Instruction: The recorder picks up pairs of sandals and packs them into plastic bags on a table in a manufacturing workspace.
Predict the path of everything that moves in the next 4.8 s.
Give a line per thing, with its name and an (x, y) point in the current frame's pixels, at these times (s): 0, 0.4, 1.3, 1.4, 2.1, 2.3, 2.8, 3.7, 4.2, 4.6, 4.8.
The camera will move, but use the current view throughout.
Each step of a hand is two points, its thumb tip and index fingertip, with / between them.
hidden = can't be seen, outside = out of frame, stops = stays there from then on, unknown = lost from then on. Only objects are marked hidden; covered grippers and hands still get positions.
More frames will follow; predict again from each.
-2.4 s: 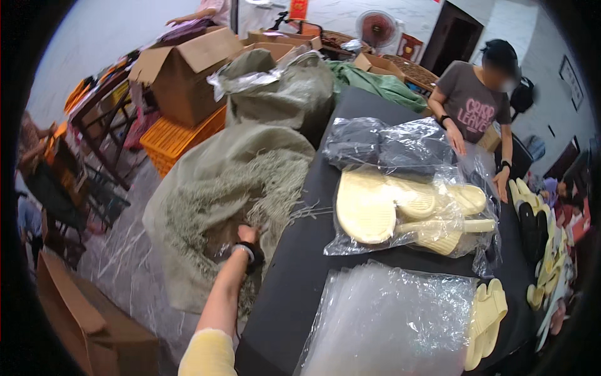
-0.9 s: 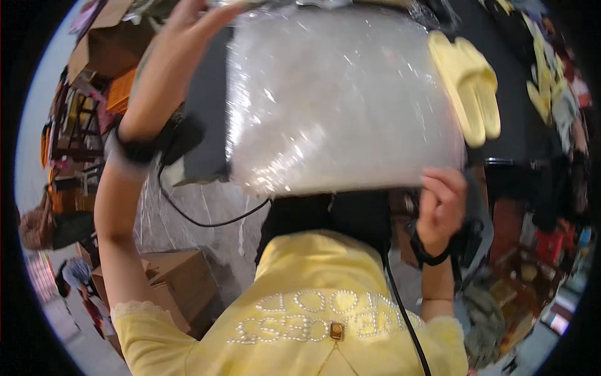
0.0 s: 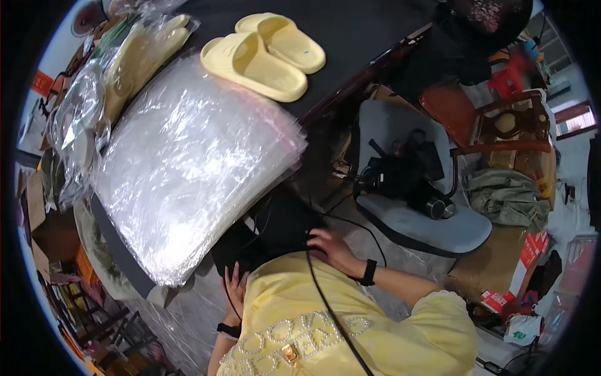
left hand: (255, 289)/(253, 274) (249, 278)/(250, 261) (110, 262)/(106, 253) (111, 189)/(109, 185) (166, 120)/(162, 122) (185, 129)/(185, 126) (197, 97)/(196, 88) (203, 105)/(201, 104) (201, 120)/(199, 116) (122, 225)/(122, 220) (113, 261)/(116, 258)
right hand: (312, 254)/(308, 240) (292, 252)/(285, 248) (238, 229)/(222, 223) (193, 298)/(173, 299) outside outside outside (177, 375)/(178, 362) outside/(122, 369) (172, 294)/(159, 271) (202, 208)/(197, 196)

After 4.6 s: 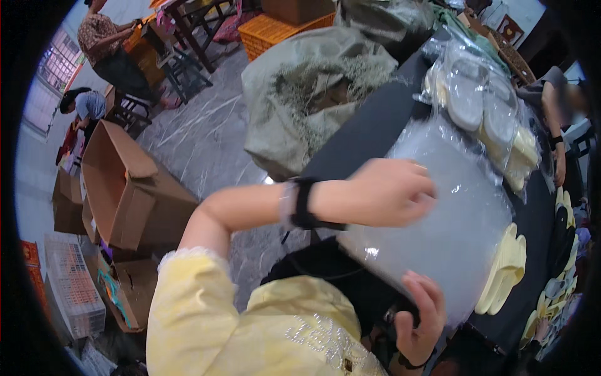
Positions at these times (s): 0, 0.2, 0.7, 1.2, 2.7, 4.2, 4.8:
pair of grey slide sandals: hidden hidden hidden hidden (322, 50) (524, 124) (524, 124)
clear plastic bag: hidden hidden hidden hidden (319, 51) (522, 124) (522, 124)
left hand: (423, 200)/(421, 193) (316, 107)/(318, 109) (324, 112)/(320, 112) (310, 112)/(308, 112) (273, 36)/(282, 37) (353, 224)/(362, 189) (395, 244)/(404, 211)
right hand: (398, 312)/(407, 283) (429, 283)/(434, 272) (411, 275)/(415, 268) (397, 282)/(402, 270) (404, 263)/(411, 253) (485, 304)/(491, 296) (510, 273)/(514, 277)

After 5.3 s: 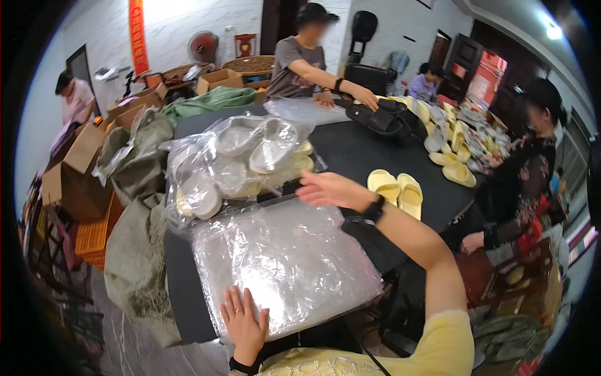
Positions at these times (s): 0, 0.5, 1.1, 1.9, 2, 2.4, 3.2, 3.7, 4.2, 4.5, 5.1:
pair of grey slide sandals: (258, 141) (270, 139) (301, 184) (281, 288) (299, 273) (299, 273) (299, 273) (299, 273) (299, 273) (299, 273) (245, 267)
clear plastic bag: (258, 144) (264, 143) (305, 193) (285, 281) (289, 281) (289, 274) (288, 267) (288, 267) (289, 265) (285, 270) (277, 271)
left hand: (267, 312)/(246, 293) (266, 312)/(245, 293) (271, 308)/(251, 289) (232, 308)/(238, 304) (242, 316)/(237, 305) (220, 315)/(211, 297) (223, 306)/(215, 301) (242, 308)/(218, 290) (246, 308)/(224, 290) (249, 310)/(223, 293) (253, 308)/(230, 291)
right hand: (307, 172)/(304, 183) (295, 143)/(287, 148) (387, 202)/(384, 184) (358, 227)/(357, 224) (365, 247)/(367, 240) (355, 260)/(356, 248) (341, 220)/(333, 210) (357, 243)/(345, 255) (364, 255)/(351, 253) (347, 277)/(336, 273) (290, 280)/(276, 266)

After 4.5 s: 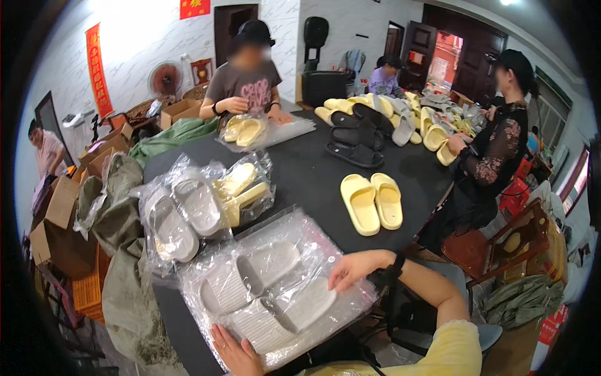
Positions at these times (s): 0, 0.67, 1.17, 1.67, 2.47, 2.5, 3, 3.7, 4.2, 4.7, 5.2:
pair of grey slide sandals: (266, 296) (255, 301) (338, 238) (273, 329) (268, 324) (268, 316) (291, 269) (356, 235) (366, 215) stops
left hand: (250, 339)/(221, 327) (253, 337)/(226, 324) (275, 335)/(228, 321) (266, 343)/(238, 325) (269, 335)/(236, 317) (274, 334)/(239, 317) (268, 340)/(227, 323) (276, 339)/(227, 322) (270, 338)/(225, 322) (231, 338)/(203, 328) (234, 343)/(206, 327)
right hand: (339, 290)/(327, 287) (283, 302)/(266, 291) (354, 229)/(349, 227) (312, 327)/(307, 324) (275, 314)/(271, 311) (267, 311)/(264, 309) (306, 263)/(306, 261) (365, 224)/(367, 222) (348, 253)/(351, 236) (337, 283)/(348, 256) (313, 314)/(306, 299)

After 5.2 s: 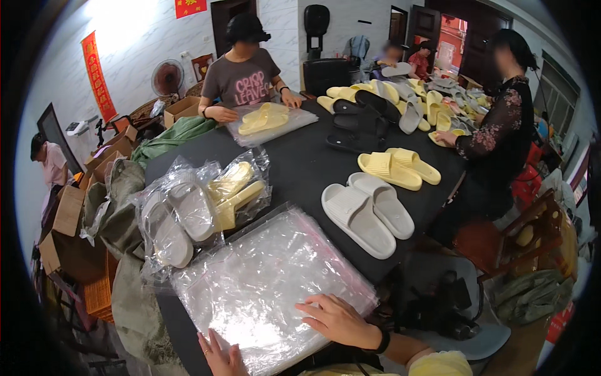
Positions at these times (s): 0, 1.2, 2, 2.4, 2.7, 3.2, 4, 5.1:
pair of grey slide sandals: (178, 220) (178, 220) (226, 282) (259, 308) (259, 309) (260, 299) stops
clear plastic bag: (178, 224) (178, 224) (231, 282) (266, 304) (266, 306) (270, 295) stops
left hand: (233, 349)/(204, 333) (163, 275)/(138, 248) (273, 328)/(277, 308) (232, 372)/(220, 370) (228, 373)/(230, 374) (219, 360)/(221, 363) (218, 360)/(208, 356) (254, 352)/(221, 341)
right hand: (308, 323)/(299, 307) (317, 307)/(311, 304) (319, 308)/(314, 302) (321, 308)/(317, 299) (321, 312)/(316, 304) (338, 300)/(337, 293) (369, 272)/(374, 264) (302, 240)/(287, 237)

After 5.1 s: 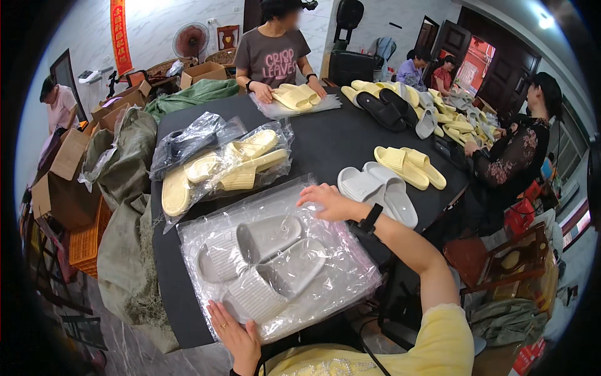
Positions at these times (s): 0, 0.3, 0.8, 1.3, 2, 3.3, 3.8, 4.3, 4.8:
pair of grey slide sandals: (262, 263) (262, 263) (262, 263) (262, 263) (262, 263) (258, 268) (386, 200) (266, 314) (297, 262)
clear plastic bag: (276, 261) (277, 261) (277, 262) (277, 262) (270, 266) (249, 273) (258, 267) stops
right hand: (317, 213)/(302, 207) (305, 190)/(303, 185) (311, 220)/(303, 213) (318, 230)/(301, 214) (322, 191)/(319, 213) (279, 266)/(267, 261) (400, 199)/(400, 193) (287, 316)/(279, 305) (314, 264)/(312, 255)

